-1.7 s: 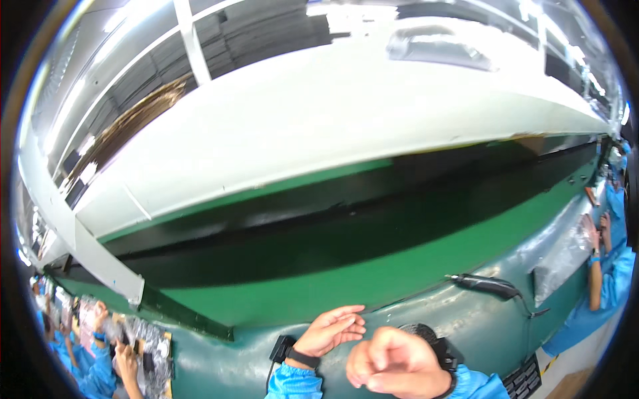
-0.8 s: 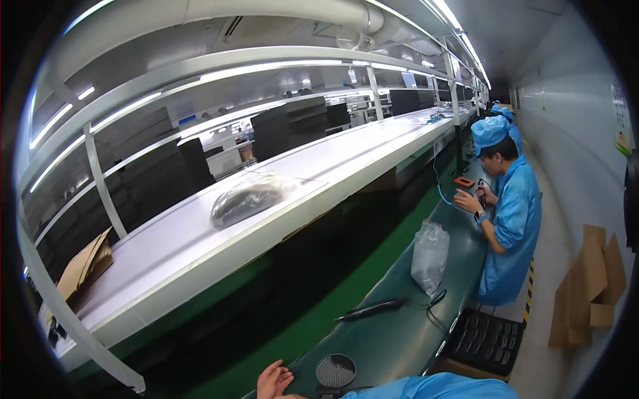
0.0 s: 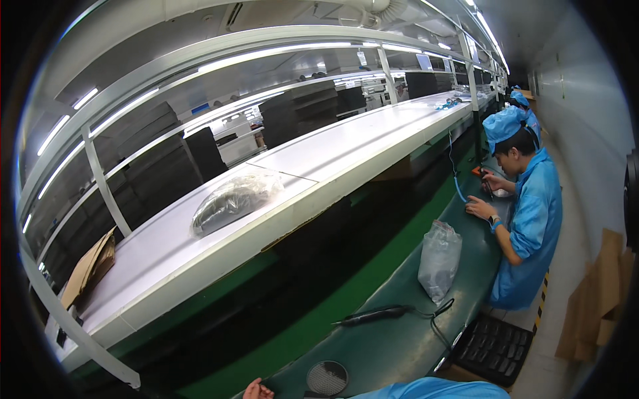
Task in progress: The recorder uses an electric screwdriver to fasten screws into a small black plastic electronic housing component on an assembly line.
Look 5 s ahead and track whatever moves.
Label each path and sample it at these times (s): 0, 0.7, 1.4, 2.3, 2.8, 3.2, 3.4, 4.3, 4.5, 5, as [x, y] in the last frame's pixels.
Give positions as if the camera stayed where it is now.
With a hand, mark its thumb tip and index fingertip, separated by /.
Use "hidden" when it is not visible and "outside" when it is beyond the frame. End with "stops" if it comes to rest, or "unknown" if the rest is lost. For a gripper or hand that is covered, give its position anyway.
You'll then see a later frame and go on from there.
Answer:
left hand: [256, 385]/[259, 379] [260, 384]/[265, 381] [262, 385]/[266, 380] [263, 383]/[267, 378] [262, 383]/[268, 379] [263, 384]/[268, 379] [263, 384]/[267, 379] [263, 384]/[267, 379] [266, 386]/[268, 379] [359, 383]/[340, 363]
right hand: outside outside outside outside outside outside outside outside outside [319, 347]/[322, 342]

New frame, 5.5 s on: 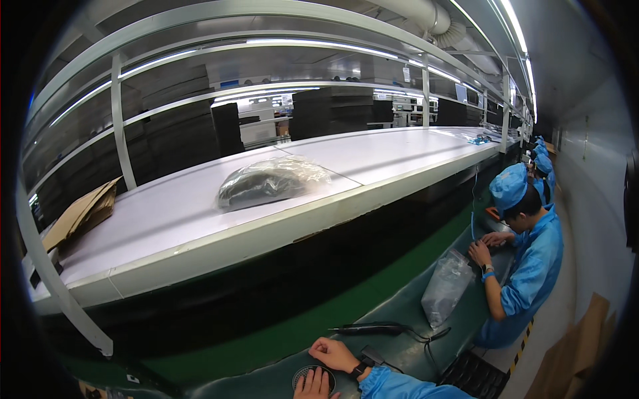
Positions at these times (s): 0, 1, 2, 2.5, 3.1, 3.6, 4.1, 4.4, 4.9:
left hand: [337, 394]/[325, 373] [332, 397]/[325, 378] [316, 390]/[281, 369] [308, 398]/[293, 379] outside/[295, 383] [280, 387]/[264, 377] outside outside outside
right hand: [310, 352]/[313, 349] [315, 368]/[313, 365] [312, 349]/[296, 347] [322, 358]/[315, 347] [328, 344]/[313, 338] [335, 382]/[336, 377] outside outside/[342, 398] [332, 383]/[334, 380]

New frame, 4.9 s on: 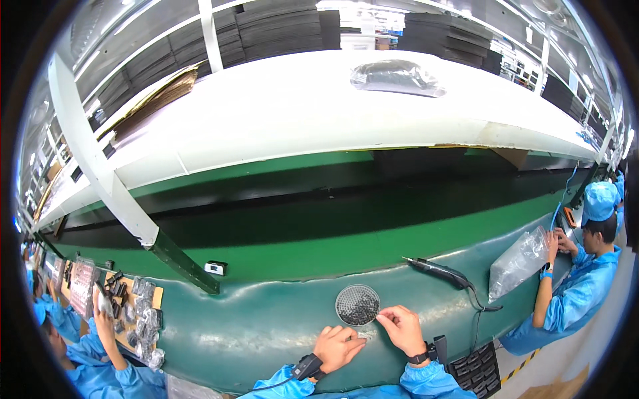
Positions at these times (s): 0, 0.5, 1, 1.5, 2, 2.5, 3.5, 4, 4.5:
round black perforated screw tray: [357, 305] [357, 305] [357, 304] [358, 305] [362, 305] [359, 307] [358, 316] stops
left hand: [362, 348]/[364, 343] [356, 338]/[357, 335] [343, 317]/[339, 304] [344, 316]/[338, 300] [344, 315]/[339, 301] [339, 315]/[334, 298] [331, 314]/[333, 298] stops
right hand: [379, 318]/[382, 315] [365, 345]/[367, 341] [365, 349]/[369, 342] [361, 321]/[377, 296] [354, 323]/[379, 289] [355, 328]/[376, 291] [358, 335]/[376, 302] [353, 338]/[373, 308] [353, 339]/[372, 313]

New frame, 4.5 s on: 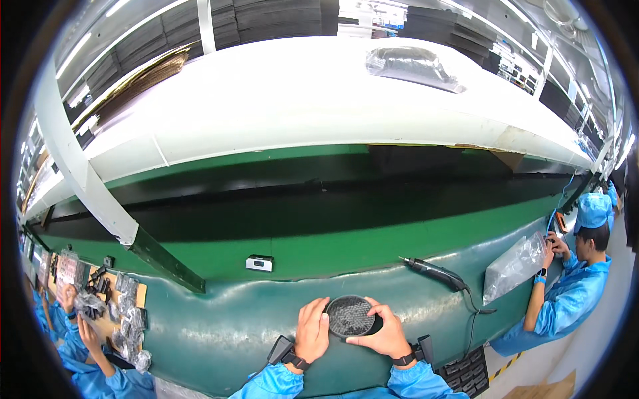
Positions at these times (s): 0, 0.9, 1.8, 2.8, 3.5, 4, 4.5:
left hand: [326, 315]/[327, 300] [328, 316]/[330, 301] [324, 315]/[324, 299] [327, 317]/[327, 300] [316, 307]/[341, 310] [322, 311]/[342, 310] [322, 312]/[341, 311]
right hand: [348, 342]/[368, 315] [344, 346]/[356, 311] [345, 341]/[363, 302] [346, 338]/[367, 309] [342, 344]/[359, 313] [343, 345]/[358, 313] unknown

